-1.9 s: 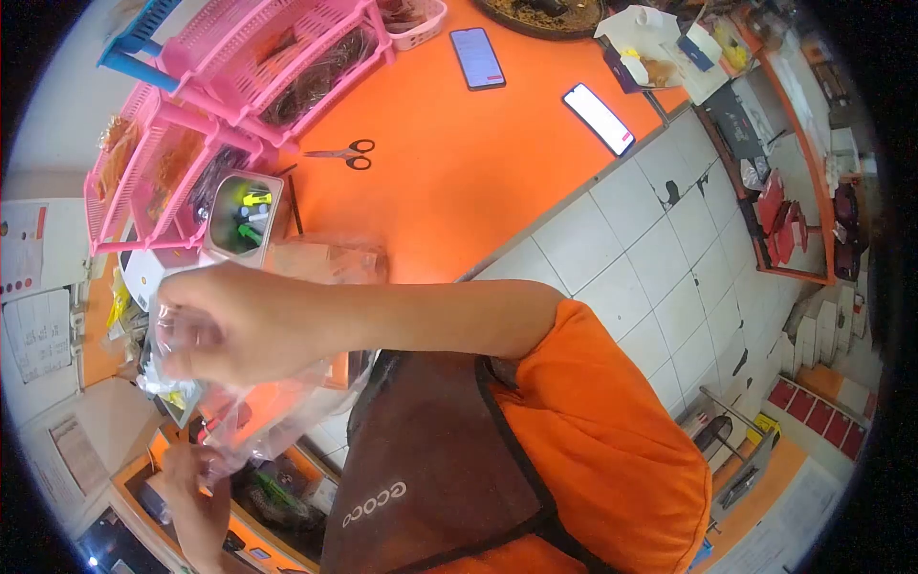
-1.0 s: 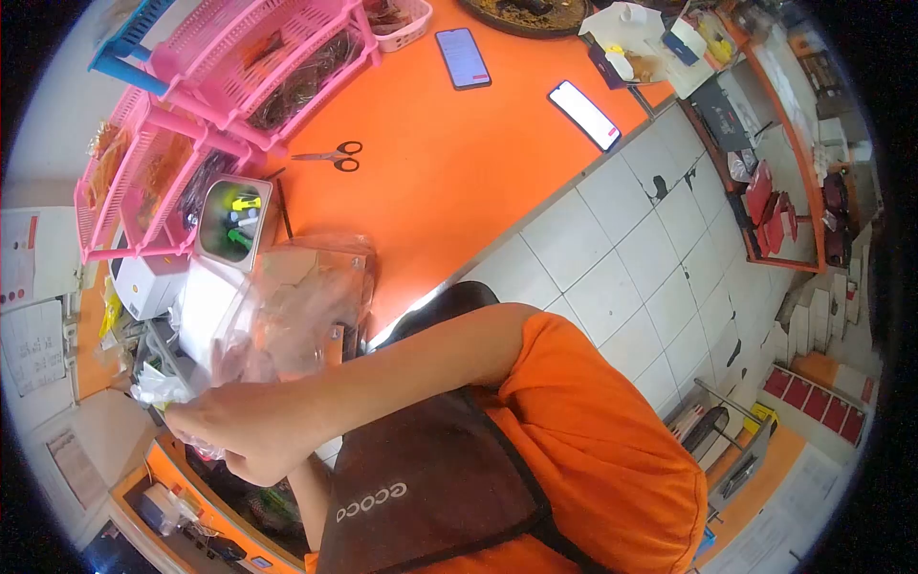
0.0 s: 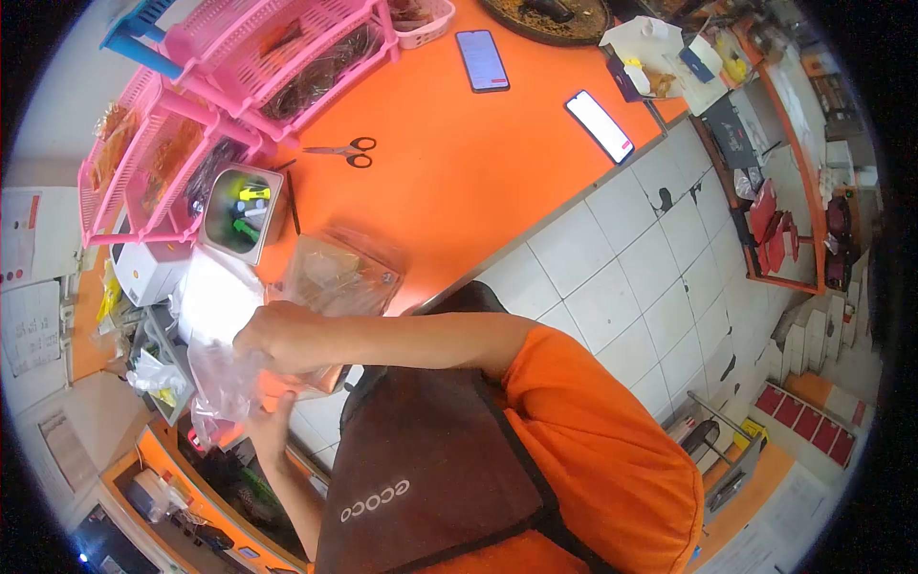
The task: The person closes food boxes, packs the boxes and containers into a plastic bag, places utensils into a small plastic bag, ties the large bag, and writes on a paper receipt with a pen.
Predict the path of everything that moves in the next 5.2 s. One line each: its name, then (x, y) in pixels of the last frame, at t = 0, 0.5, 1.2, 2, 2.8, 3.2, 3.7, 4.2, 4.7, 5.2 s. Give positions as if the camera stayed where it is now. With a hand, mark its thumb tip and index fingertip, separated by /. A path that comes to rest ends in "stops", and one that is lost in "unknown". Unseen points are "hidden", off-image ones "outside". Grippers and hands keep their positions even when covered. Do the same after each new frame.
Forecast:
clear plastic bag with food boxes: (318, 301) (316, 308) (240, 346) (154, 349) (300, 364) (245, 360) (266, 339) (269, 336) (290, 326) (293, 334)
left hand: (284, 386)/(251, 362) (272, 341)/(251, 317) (141, 388)/(173, 388) unknown
right hand: (270, 361)/(257, 352) (250, 406)/(227, 390) (410, 292)/(388, 243) (242, 402)/(238, 436) (318, 281)/(314, 288) (237, 222)/(242, 216) (247, 217)/(252, 212) (249, 212)/(251, 206) (248, 219)/(252, 214) (234, 279)/(235, 275)

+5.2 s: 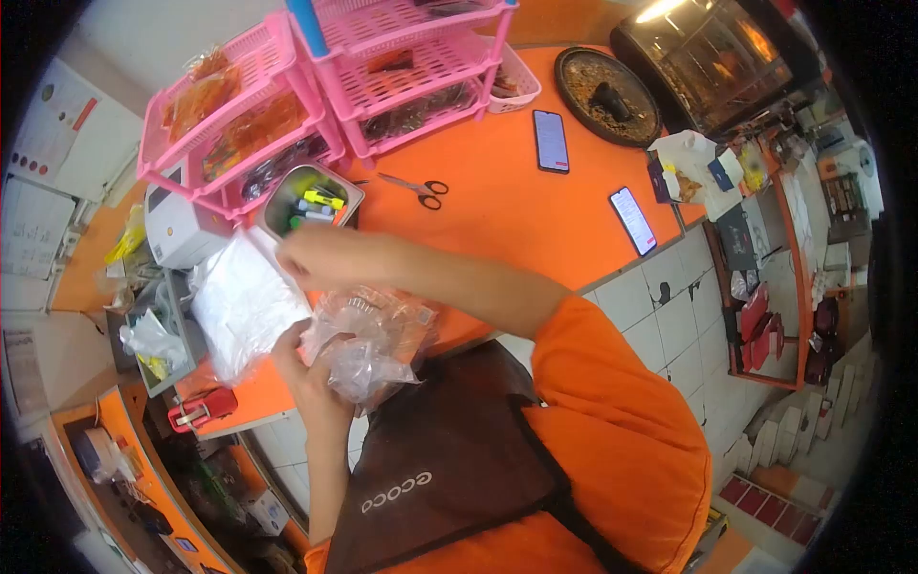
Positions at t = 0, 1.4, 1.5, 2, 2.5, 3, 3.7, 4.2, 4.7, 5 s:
clear plastic bag with food boxes: (367, 342) (377, 307) (377, 306) (380, 309) (377, 314) stops
left hand: (348, 360)/(339, 338) (336, 332)/(333, 324) (337, 332)/(332, 323) (341, 336)/(335, 330) (342, 341)/(332, 328) (345, 344)/(335, 329) (349, 348)/(334, 337) (345, 350)/(332, 341) (348, 343)/(336, 326) (341, 345)/(326, 326)
right hand: (304, 273)/(305, 269) (367, 368)/(366, 355) (363, 360)/(364, 350) (362, 332)/(359, 324) (366, 323)/(363, 315) (362, 331)/(359, 323) (376, 334)/(360, 315) (365, 337)/(357, 316) (361, 321)/(363, 313) (365, 321)/(364, 309)

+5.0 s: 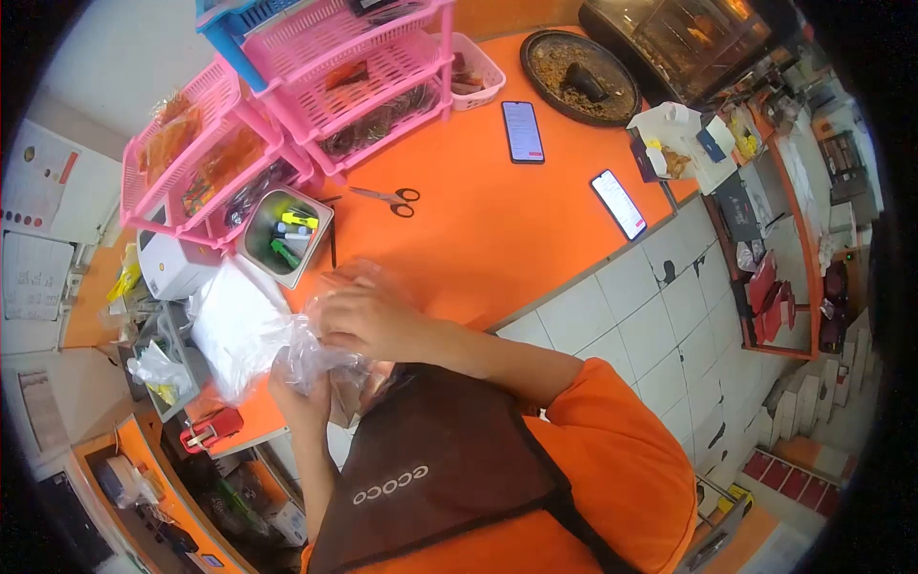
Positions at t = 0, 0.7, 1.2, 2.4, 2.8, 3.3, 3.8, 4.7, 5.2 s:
white paper receipt: hidden hidden hidden (458, 215) (428, 195) hidden hidden (469, 165) (434, 186)
left hand: (316, 363)/(301, 347) (301, 343)/(301, 333) (217, 394)/(173, 382) (433, 207)/(439, 199) (404, 193)/(417, 185) unknown
right hand: (330, 341)/(330, 329) (344, 362)/(344, 351) (620, 176)/(620, 178) (495, 217)/(485, 203) (493, 31)/(480, 39) unknown

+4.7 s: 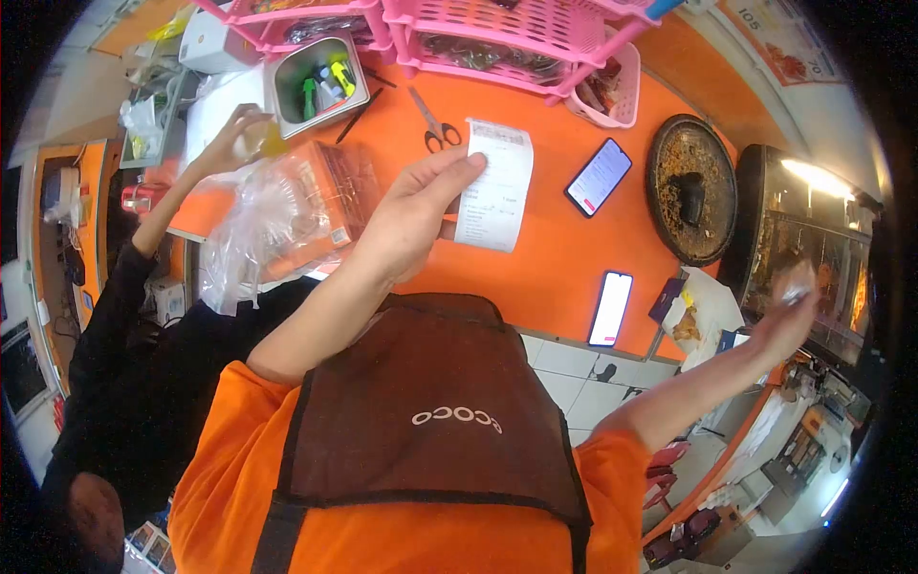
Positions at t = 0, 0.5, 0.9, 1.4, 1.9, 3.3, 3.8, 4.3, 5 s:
white paper receipt: (495, 187) (442, 176) (418, 167) (423, 165) (426, 174) (443, 244) (429, 251) (430, 248) (436, 246)
black pen: (359, 116) (359, 116) (359, 116) (359, 116) (359, 116) (359, 116) (359, 127) (359, 138) (487, 257)
left hand: (475, 158)/(500, 160) (417, 152)/(447, 151) (393, 148)/(421, 145) (396, 147)/(424, 145) (397, 159)/(421, 155) (435, 246)/(429, 210) (431, 284)/(429, 218) (430, 282)/(423, 210) (432, 281)/(432, 216)

